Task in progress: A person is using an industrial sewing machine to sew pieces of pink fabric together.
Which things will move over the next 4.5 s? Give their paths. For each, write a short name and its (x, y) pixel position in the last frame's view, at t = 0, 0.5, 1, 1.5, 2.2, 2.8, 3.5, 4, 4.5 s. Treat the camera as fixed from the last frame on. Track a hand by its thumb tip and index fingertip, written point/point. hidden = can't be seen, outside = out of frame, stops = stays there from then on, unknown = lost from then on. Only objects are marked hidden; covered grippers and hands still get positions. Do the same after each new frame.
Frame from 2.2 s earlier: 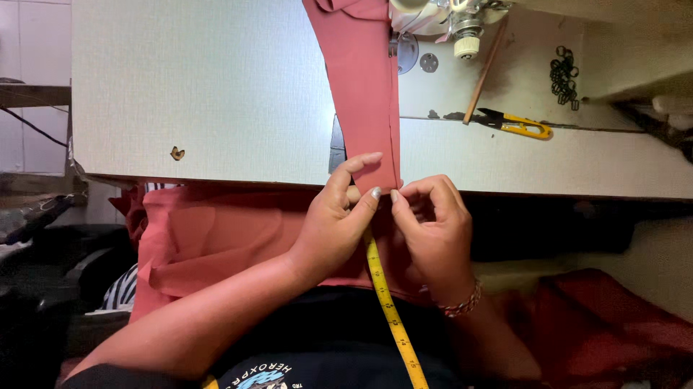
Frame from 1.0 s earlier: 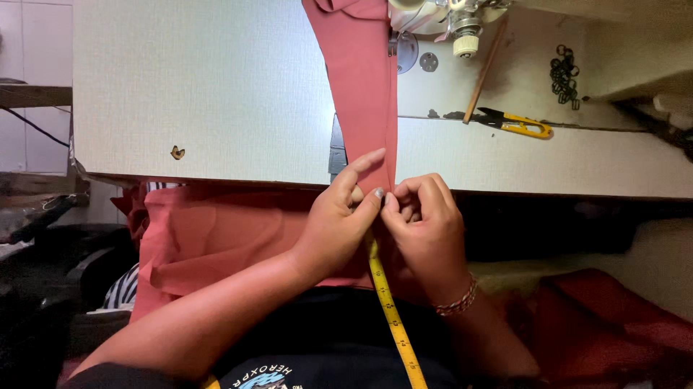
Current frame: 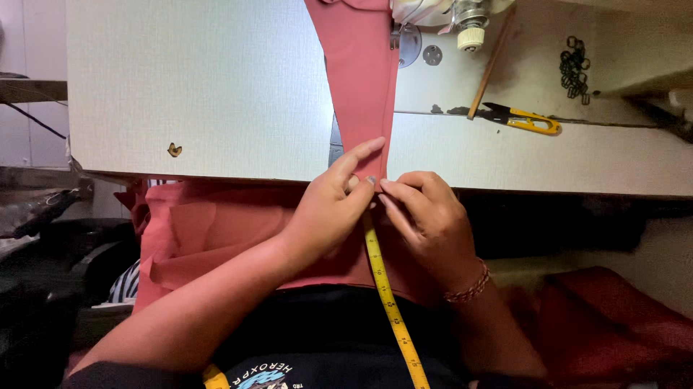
pink fabric piece: (360, 76) (360, 75) (356, 73) (354, 71) (357, 68) (356, 65) (356, 66) (359, 43) (358, 37)
left hand: (368, 181)/(381, 140) (371, 195)/(380, 180) (377, 186)/(374, 188) (374, 182)/(376, 187) (378, 190)/(378, 192) (378, 194)/(374, 194) (379, 183)/(380, 181) (375, 150)/(379, 148) (373, 145)/(374, 140)
right hand: (387, 196)/(383, 183) (386, 197)/(385, 193) (386, 187)/(385, 183) (386, 141)/(391, 135) (384, 155)/(391, 145) (396, 98)/(404, 94) (402, 125)/(390, 108) (408, 91)/(394, 73) (392, 137)/(387, 128)

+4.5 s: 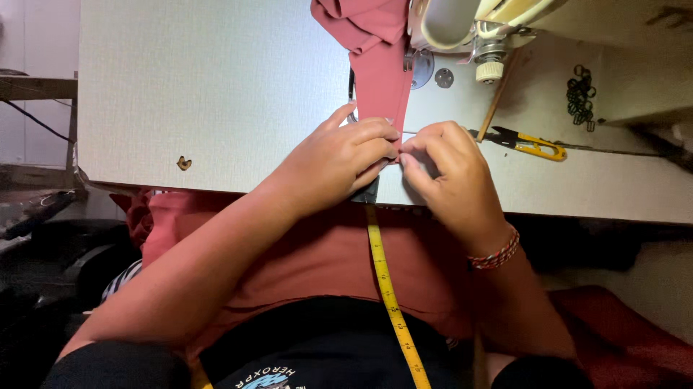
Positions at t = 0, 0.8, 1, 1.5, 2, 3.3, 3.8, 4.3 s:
pink fabric piece: (377, 56) (377, 53) (377, 53) (377, 38) (374, 14) outside stops
pink fabric piece: (330, 254) (330, 254) (330, 254) (330, 254) (330, 254) (276, 265) (280, 268) (259, 271)
left hand: (386, 161)/(387, 156) (381, 167)/(384, 160) (375, 166)/(384, 159) (380, 141)/(388, 126) (377, 103)/(392, 82) (182, 249)/(168, 224) (198, 274)/(190, 271) (114, 263)/(110, 272)
right hand: (405, 154)/(401, 146) (414, 178)/(399, 170) (418, 180)/(399, 168) (427, 145)/(406, 130) (433, 117)/(409, 82) (397, 304)/(414, 301) (411, 313)/(434, 312) (409, 312)/(434, 312)

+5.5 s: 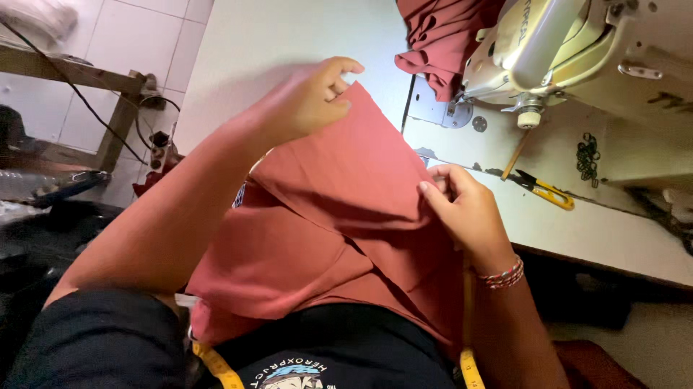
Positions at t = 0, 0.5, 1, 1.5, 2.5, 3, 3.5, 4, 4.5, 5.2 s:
pink fabric piece: (352, 189) (351, 189) (345, 189) (346, 189) (351, 190) (381, 213) (404, 203) (404, 203) (401, 201) (401, 197)
left hand: (336, 104)/(359, 75) (350, 85)/(362, 102) (340, 92)/(348, 106) (352, 94)/(354, 105) (348, 91)/(347, 114) (409, 162)/(418, 130) (433, 162)/(454, 140) (430, 162)/(451, 142) (430, 158)/(449, 138) (432, 152)/(450, 133)
right hand: (424, 187)/(425, 183) (401, 145)/(395, 125) (392, 142)/(392, 143) (388, 135)/(396, 135) (399, 141)/(388, 132) (424, 167)/(422, 153) (471, 144)/(462, 126) (468, 144)/(456, 122) (468, 142)/(455, 117) (470, 137)/(457, 113)

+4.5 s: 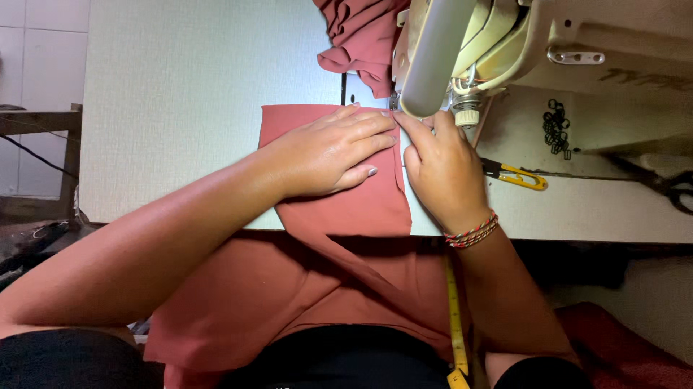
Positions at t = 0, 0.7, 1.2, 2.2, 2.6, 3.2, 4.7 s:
pink fabric piece: (355, 218) (355, 215) (353, 209) (351, 193) (367, 237) (286, 189) (294, 204)
left hand: (374, 170)/(394, 142) (376, 162)/(394, 135) (372, 143)/(389, 121) (380, 256)/(358, 289) (294, 228)/(328, 208) (301, 260)/(299, 224) (348, 270)/(355, 235)
right hand: (416, 141)/(397, 115) (416, 137)/(397, 112) (417, 138)/(400, 112) (398, 278)/(383, 271) (455, 294)/(446, 273) (288, 314)/(294, 331) (379, 210)/(371, 205)

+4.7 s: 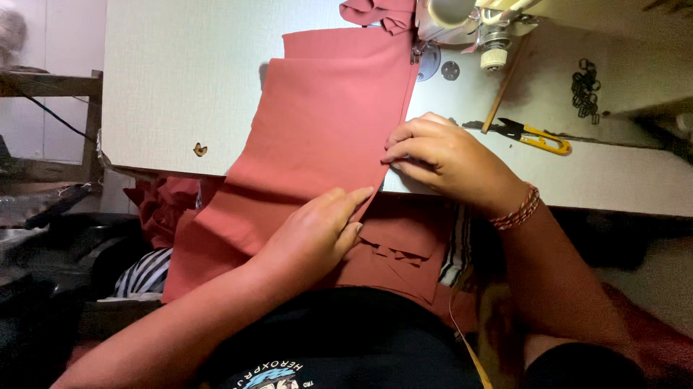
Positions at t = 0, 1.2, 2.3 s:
pink fabric piece: (309, 157) (327, 145) (311, 138)
left hand: (360, 227)/(368, 193) (377, 194)/(383, 190) (382, 172)/(389, 164)
right hand: (394, 165)/(386, 159) (414, 129)/(425, 127) (420, 128)/(412, 116)

